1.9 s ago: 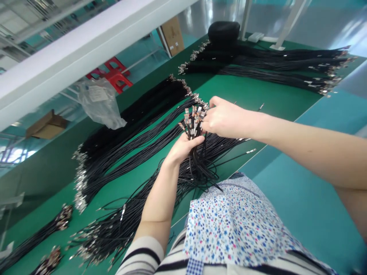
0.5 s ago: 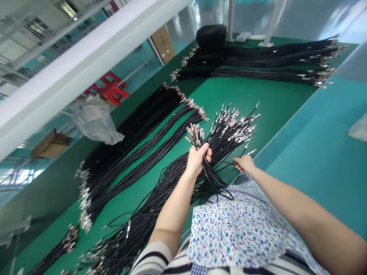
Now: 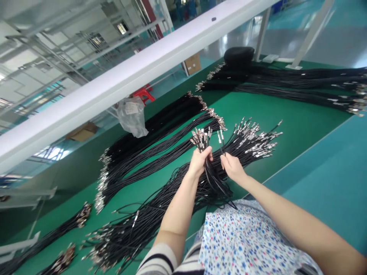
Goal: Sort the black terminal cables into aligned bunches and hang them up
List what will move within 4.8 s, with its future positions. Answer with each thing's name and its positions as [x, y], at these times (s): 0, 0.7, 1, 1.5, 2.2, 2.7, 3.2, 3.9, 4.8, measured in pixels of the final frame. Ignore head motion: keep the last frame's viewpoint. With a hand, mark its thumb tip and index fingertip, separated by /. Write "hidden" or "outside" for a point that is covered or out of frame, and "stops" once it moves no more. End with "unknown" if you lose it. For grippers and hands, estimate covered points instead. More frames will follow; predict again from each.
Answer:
bunch of black cables with metal terminals: [206, 159] [201, 158] [206, 157] [212, 158] [214, 164] [203, 160] [202, 158] [207, 162] [206, 161]
left hand: [212, 147]/[210, 150] [205, 143]/[204, 144] [211, 144]/[208, 148] [217, 147]/[215, 150] [220, 156]/[220, 151] [207, 150]/[209, 144] [206, 148]/[205, 150] [212, 151]/[211, 152] [211, 151]/[209, 152]
right hand: [221, 155]/[222, 164] [247, 159]/[248, 163] [247, 160]/[249, 162] [245, 157]/[248, 165] [221, 164]/[220, 165] [260, 146]/[262, 147] [241, 150]/[242, 153] [238, 149]/[240, 153] [242, 153]/[245, 159]

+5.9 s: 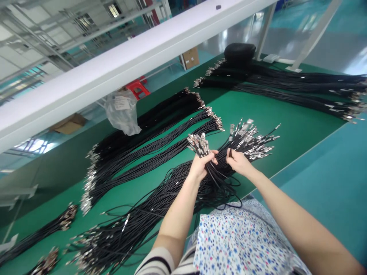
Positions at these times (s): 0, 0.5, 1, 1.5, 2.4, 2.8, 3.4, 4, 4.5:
bunch of black cables with metal terminals: [208, 163] [206, 164] [206, 165] [207, 164] [207, 166] [201, 165] [196, 168] [204, 165] [208, 166]
left hand: [214, 154]/[214, 153] [210, 155]/[209, 156] [210, 154]/[207, 156] [213, 155]/[213, 155] [210, 155]/[212, 154] [205, 154]/[203, 157] [201, 159]/[199, 161] [209, 155]/[210, 154] [212, 156]/[211, 156]
right hand: [228, 159]/[226, 159] [218, 171]/[215, 169] [232, 150]/[237, 155] [225, 148]/[229, 149] [215, 164]/[218, 168] [231, 155]/[232, 159] [235, 147]/[239, 151] [227, 150]/[229, 151] [216, 159]/[220, 162]

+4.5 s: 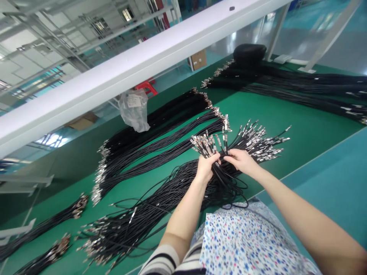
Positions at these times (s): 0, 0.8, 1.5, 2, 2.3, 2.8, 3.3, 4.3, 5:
bunch of black cables with metal terminals: [215, 164] [208, 164] [223, 163] [219, 163] [219, 164] [218, 163] [207, 164] [208, 171] [211, 174]
left hand: [220, 154]/[219, 154] [212, 154]/[213, 152] [229, 155]/[228, 152] [224, 155]/[224, 152] [224, 155]/[224, 152] [220, 152]/[218, 151] [211, 156]/[210, 154] [214, 161]/[213, 159] [217, 165]/[217, 158]
right hand: [224, 158]/[227, 162] [232, 159]/[230, 161] [226, 147]/[228, 147] [232, 169]/[236, 171] [232, 170]/[233, 172] [239, 165]/[237, 166] [253, 159]/[256, 162] [233, 161]/[233, 164] [217, 168]/[220, 163]

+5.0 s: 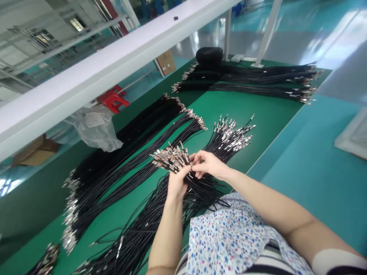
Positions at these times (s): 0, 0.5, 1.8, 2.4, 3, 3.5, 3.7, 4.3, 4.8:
bunch of black cables with metal terminals: [188, 176] [193, 167] [191, 160] [192, 161] [191, 166] [193, 167] [190, 169] [195, 168] [194, 166]
left hand: [192, 166]/[192, 160] [197, 161]/[198, 154] [192, 149]/[191, 148] [193, 150]/[191, 150] [196, 162]/[197, 159] [197, 159]/[196, 159] [194, 160]/[193, 162] [204, 164]/[203, 159] [200, 161]/[198, 162]
right hand: [192, 169]/[195, 163] [226, 148]/[228, 153] [204, 160]/[208, 162] [197, 171]/[191, 157] [196, 178]/[191, 166] [221, 152]/[226, 156] [222, 153]/[226, 155] [198, 157]/[205, 160] [224, 157]/[224, 162]

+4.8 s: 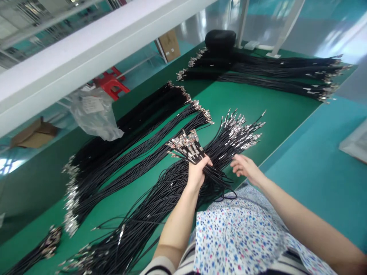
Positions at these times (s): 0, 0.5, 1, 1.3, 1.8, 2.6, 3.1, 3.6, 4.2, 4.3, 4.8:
bunch of black cables with metal terminals: [202, 163] [202, 164] [201, 164] [200, 165] [197, 169] [210, 162] [213, 161] [210, 163] [208, 162] [209, 161] [212, 161]
left hand: [209, 158]/[207, 159] [209, 159]/[207, 159] [211, 160]/[210, 157] [207, 158]/[207, 159] [201, 160]/[200, 162] [216, 156]/[216, 159] [222, 160]/[220, 149] [219, 159]/[217, 154] [217, 157]/[214, 154] [218, 157]/[216, 154] [221, 158]/[219, 150]
right hand: [233, 155]/[232, 160] [222, 142]/[221, 147] [206, 155]/[212, 159] [215, 153]/[217, 160] [240, 148]/[239, 153] [234, 149]/[238, 151] [226, 151]/[229, 156] [231, 152]/[229, 152] [237, 155]/[240, 155] [238, 154]/[240, 155] [220, 148]/[224, 156]

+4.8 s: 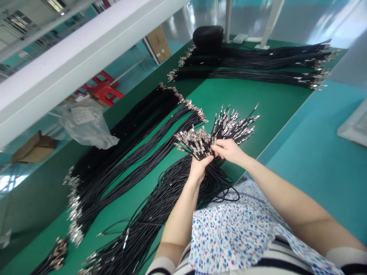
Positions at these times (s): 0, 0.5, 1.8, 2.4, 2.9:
left hand: [214, 156]/[212, 148] [206, 154]/[206, 154] [209, 158]/[207, 151] [210, 151]/[208, 149] [211, 152]/[210, 148]
right hand: [212, 146]/[216, 154] [218, 145]/[219, 142] [202, 135]/[203, 139] [233, 145]/[235, 149] [235, 143]/[235, 144]

